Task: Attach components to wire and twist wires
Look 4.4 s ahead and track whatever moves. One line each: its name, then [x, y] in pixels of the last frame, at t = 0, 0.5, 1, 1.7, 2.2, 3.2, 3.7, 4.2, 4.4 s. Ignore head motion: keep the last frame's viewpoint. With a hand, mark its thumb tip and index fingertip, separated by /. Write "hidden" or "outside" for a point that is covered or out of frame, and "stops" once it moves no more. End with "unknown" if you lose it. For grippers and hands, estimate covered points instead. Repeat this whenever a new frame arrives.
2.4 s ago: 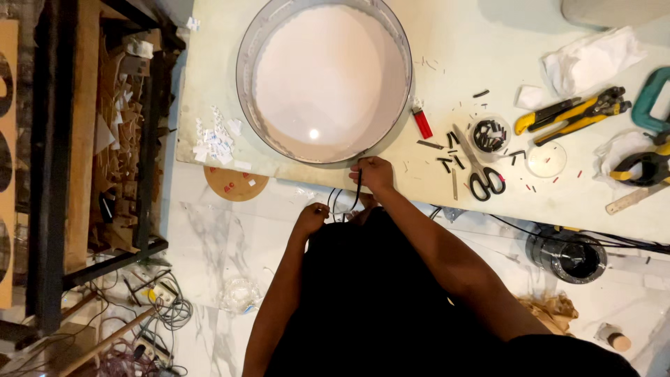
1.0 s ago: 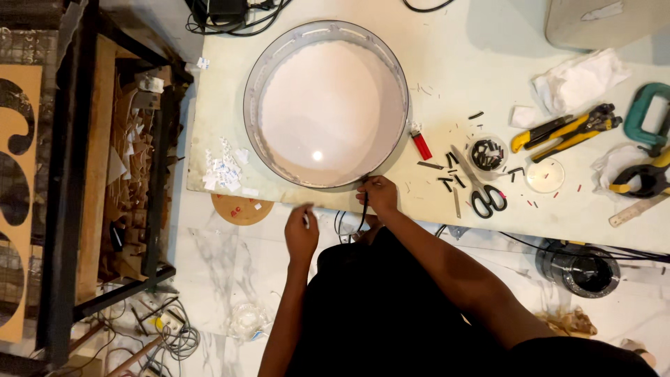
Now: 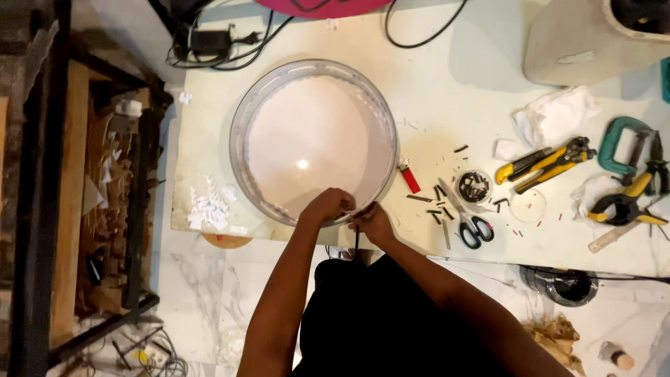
black power cable: [357, 235] [359, 239] [366, 244] [368, 245] [366, 249] [364, 248] [364, 248] [359, 228] [359, 232]
left hand: [343, 215]/[352, 208] [344, 212]/[351, 212] [343, 215]/[350, 213] [348, 214]/[350, 212] [346, 215]/[349, 214] [347, 212]/[348, 209] [344, 209]/[343, 206] [341, 203]/[338, 201] [341, 200]/[340, 203]
right hand: [352, 219]/[361, 212] [353, 228]/[353, 229] [362, 227]/[357, 227] [356, 222]/[359, 222] [354, 226]/[358, 225] [353, 223]/[356, 221] [355, 224]/[358, 223] [355, 226]/[358, 225] [357, 231]/[361, 231]

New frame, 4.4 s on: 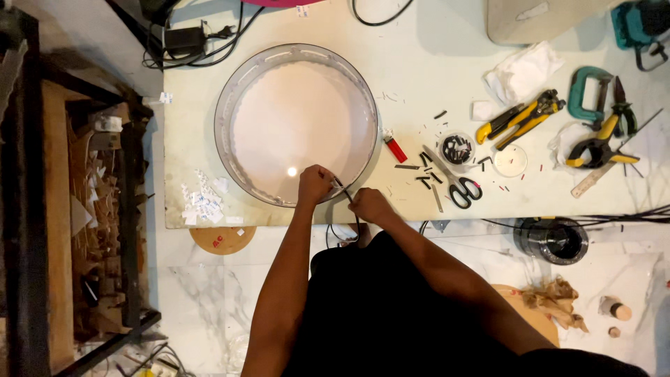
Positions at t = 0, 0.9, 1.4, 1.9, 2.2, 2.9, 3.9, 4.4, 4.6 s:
left hand: [332, 177]/[331, 180] [322, 173]/[321, 167] [320, 172]/[326, 167] [326, 185]/[329, 184] [324, 178]/[328, 177] [335, 182]/[337, 175] [345, 176]/[344, 176] stops
right hand: [351, 204]/[355, 205] [334, 178]/[332, 175] [332, 170]/[333, 173] [332, 166]/[331, 168] [338, 174]/[336, 179] [341, 170]/[341, 172] [345, 172]/[345, 171] [338, 158]/[336, 157] [347, 170]/[340, 168]

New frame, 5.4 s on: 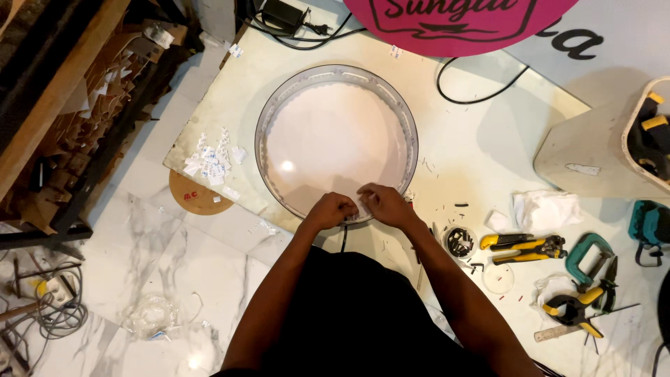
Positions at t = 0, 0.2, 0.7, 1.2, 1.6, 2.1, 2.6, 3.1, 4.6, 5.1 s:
left hand: [355, 211]/[357, 211] [356, 211]/[355, 212] [353, 200]/[348, 215] [345, 213]/[338, 218] [341, 220]/[339, 214] [344, 204]/[345, 208] [355, 216]/[356, 216] [347, 210]/[354, 211] [353, 213]/[355, 211] [353, 214]/[355, 211]
right hand: [368, 195]/[358, 193] [362, 208]/[359, 207] [356, 200]/[368, 209] [360, 191]/[366, 206] [350, 218]/[348, 216] [354, 212]/[350, 215] [360, 209]/[362, 209] [354, 202]/[362, 208] [364, 209]/[355, 200] [360, 204]/[367, 211]

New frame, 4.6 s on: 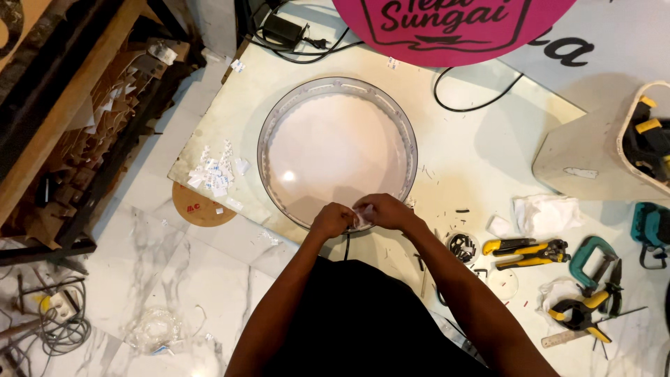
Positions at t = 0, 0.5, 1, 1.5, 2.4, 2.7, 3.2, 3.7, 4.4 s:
left hand: [355, 221]/[356, 219] [355, 222]/[357, 219] [355, 221]/[357, 220] [326, 198]/[332, 193] [355, 219]/[352, 219] [356, 220]/[354, 221] [355, 229]/[358, 226] stops
right hand: [366, 216]/[357, 208] [361, 211]/[369, 219] [365, 217]/[363, 215] [359, 208]/[369, 217] [486, 235]/[484, 242] [460, 249]/[471, 254] [462, 245]/[470, 247] [465, 244]/[467, 246] [460, 254]/[468, 256]

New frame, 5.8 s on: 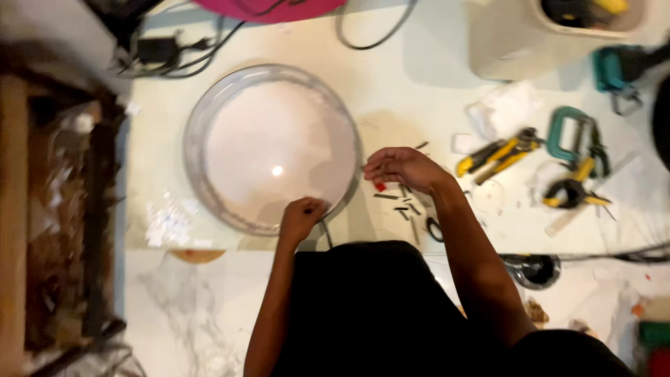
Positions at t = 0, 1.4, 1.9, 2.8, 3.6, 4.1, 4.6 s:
left hand: [326, 206]/[324, 202] [322, 204]/[322, 203] [322, 203]/[323, 202] [322, 204]/[323, 201] [311, 211]/[317, 199] [316, 213]/[316, 201] [303, 205]/[310, 201]
right hand: [385, 170]/[368, 161] [327, 200]/[325, 197] [327, 199]/[326, 197] [326, 198]/[324, 198] [318, 202]/[318, 202] [320, 207]/[320, 209] [321, 214]/[320, 210]

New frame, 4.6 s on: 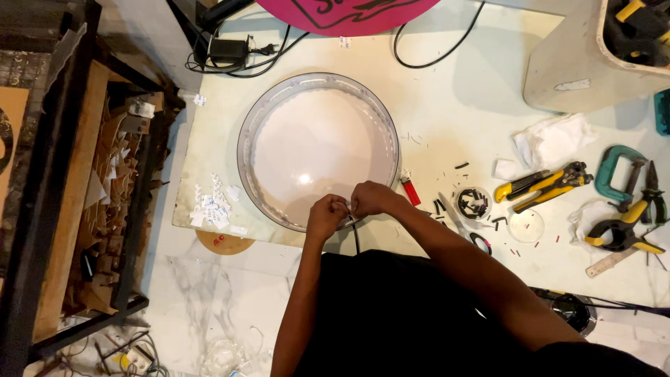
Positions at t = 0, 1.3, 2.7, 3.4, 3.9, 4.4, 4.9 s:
left hand: [339, 207]/[346, 203] [345, 206]/[343, 209] [354, 207]/[353, 207] stops
right hand: [356, 217]/[355, 214] [351, 218]/[352, 213] [361, 190]/[354, 189] [364, 200]/[364, 200] stops

